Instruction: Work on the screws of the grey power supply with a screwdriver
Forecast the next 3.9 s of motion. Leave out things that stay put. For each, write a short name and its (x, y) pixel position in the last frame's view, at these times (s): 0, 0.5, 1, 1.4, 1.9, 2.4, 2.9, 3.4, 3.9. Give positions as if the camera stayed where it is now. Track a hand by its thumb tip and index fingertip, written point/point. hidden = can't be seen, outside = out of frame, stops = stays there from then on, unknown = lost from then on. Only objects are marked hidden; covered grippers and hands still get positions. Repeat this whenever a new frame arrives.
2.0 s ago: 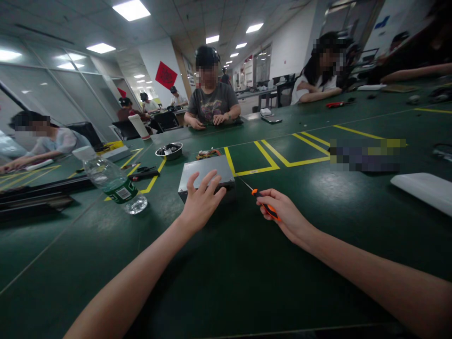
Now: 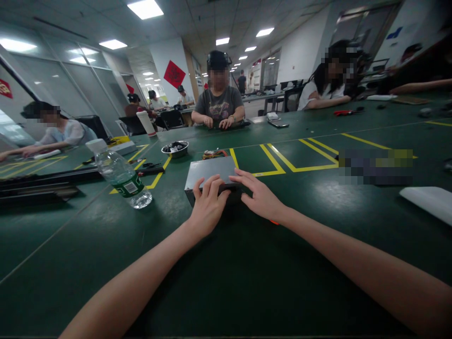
orange and black screwdriver: (273, 220) (273, 220) (273, 220) (259, 207) (259, 203) (264, 195) (275, 212) (264, 216) (248, 218)
left hand: (224, 196)/(229, 193) (225, 195)/(229, 192) (224, 195)/(229, 192) (222, 197)/(228, 194) (230, 216)/(236, 206) (230, 209)/(233, 193) stops
right hand: (246, 194)/(229, 178) (240, 193)/(228, 178) (239, 186)/(231, 177) (256, 219)/(254, 197) (264, 210)/(255, 197) (269, 200)/(263, 189) (274, 216)/(271, 206) (267, 220)/(263, 211) (262, 233)/(241, 217)

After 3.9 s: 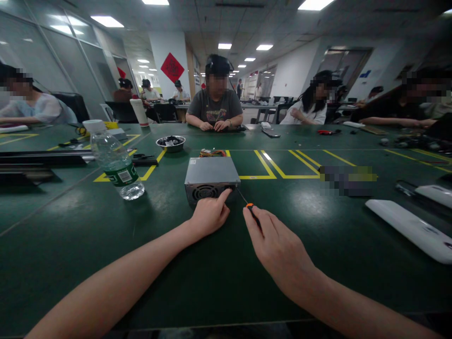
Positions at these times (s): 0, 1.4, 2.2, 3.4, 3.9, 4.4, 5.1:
left hand: (224, 206)/(229, 190) (224, 206)/(229, 190) (224, 207)/(229, 190) (225, 208)/(229, 190) (223, 208)/(229, 190) (228, 206)/(234, 192) (233, 208)/(239, 191)
right hand: (263, 227)/(243, 212) (250, 237)/(243, 227) (249, 250)/(245, 230) (255, 247)/(249, 226) (249, 250)/(253, 229) (253, 244)/(248, 227) (258, 240)/(253, 221)

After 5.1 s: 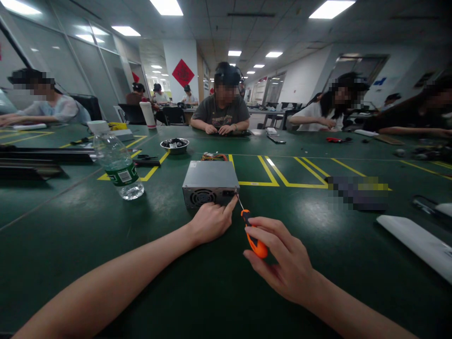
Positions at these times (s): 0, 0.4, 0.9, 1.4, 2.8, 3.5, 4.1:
orange and black screwdriver: (249, 223) (254, 234) (252, 225) (248, 224) (240, 235) (248, 228) (245, 229)
left hand: (230, 215)/(237, 197) (224, 228)/(227, 224) (215, 216)/(221, 209) (216, 217)/(222, 214) (205, 211)/(209, 211) (212, 216)/(218, 208) (222, 219)/(231, 203)
right hand: (251, 254)/(247, 232) (263, 260)/(253, 245) (265, 230)/(256, 223) (259, 229)/(251, 223) (243, 242)/(237, 232) (250, 231)/(242, 224) (244, 230)/(240, 224)

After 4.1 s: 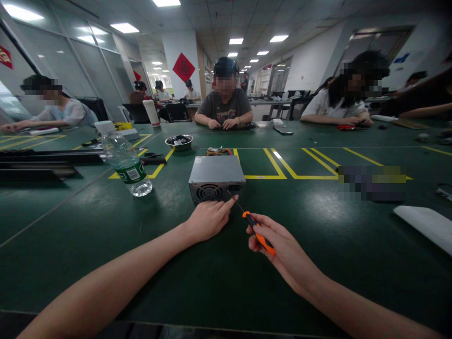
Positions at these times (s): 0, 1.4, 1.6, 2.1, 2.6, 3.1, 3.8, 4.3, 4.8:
orange and black screwdriver: (252, 222) (243, 224) (242, 224) (242, 224) (243, 224) (240, 224) (237, 226) (238, 222) (235, 222)
left hand: (228, 213)/(237, 197) (221, 207)/(226, 200) (223, 210)/(231, 199) (229, 210)/(235, 189) (231, 213)/(238, 190) (218, 200)/(226, 197) (238, 186)/(235, 180) (221, 184)/(226, 179) (219, 189)/(225, 179)
right hand: (251, 224)/(247, 217) (244, 242)/(238, 223) (242, 236)/(237, 221) (243, 234)/(239, 221) (243, 234)/(239, 220) (240, 249)/(233, 223) (242, 251)/(227, 238) (243, 247)/(228, 236) (234, 247)/(233, 236)

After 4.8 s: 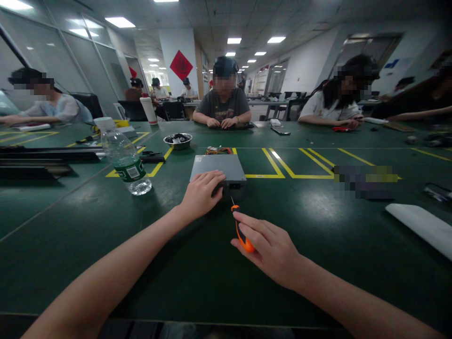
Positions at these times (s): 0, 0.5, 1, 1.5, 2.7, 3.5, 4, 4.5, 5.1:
orange and black screwdriver: (238, 219) (239, 220) (237, 221) (237, 220) (239, 219) (242, 216) (242, 212) (243, 218) (250, 228)
left hand: (220, 188)/(226, 177) (221, 188)/(227, 179) (214, 194)/(224, 185) (225, 204)/(239, 192) (222, 202)/(239, 189) (221, 202)/(238, 190) (219, 191)/(223, 183) (223, 187)/(225, 180) (224, 187)/(225, 180)
right hand: (238, 244)/(237, 233) (236, 251)/(238, 234) (238, 253)/(234, 236) (236, 251)/(233, 234) (238, 247)/(240, 234) (243, 233)/(238, 223) (242, 228)/(238, 219) (247, 230)/(243, 225) (252, 240)/(242, 232)

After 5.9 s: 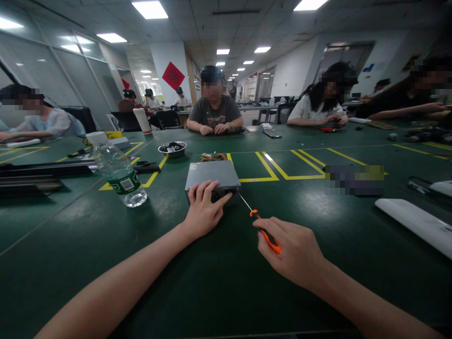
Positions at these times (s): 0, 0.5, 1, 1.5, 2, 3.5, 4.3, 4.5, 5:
orange and black screwdriver: (259, 222) (259, 220) (256, 221) (259, 220) (255, 227) stops

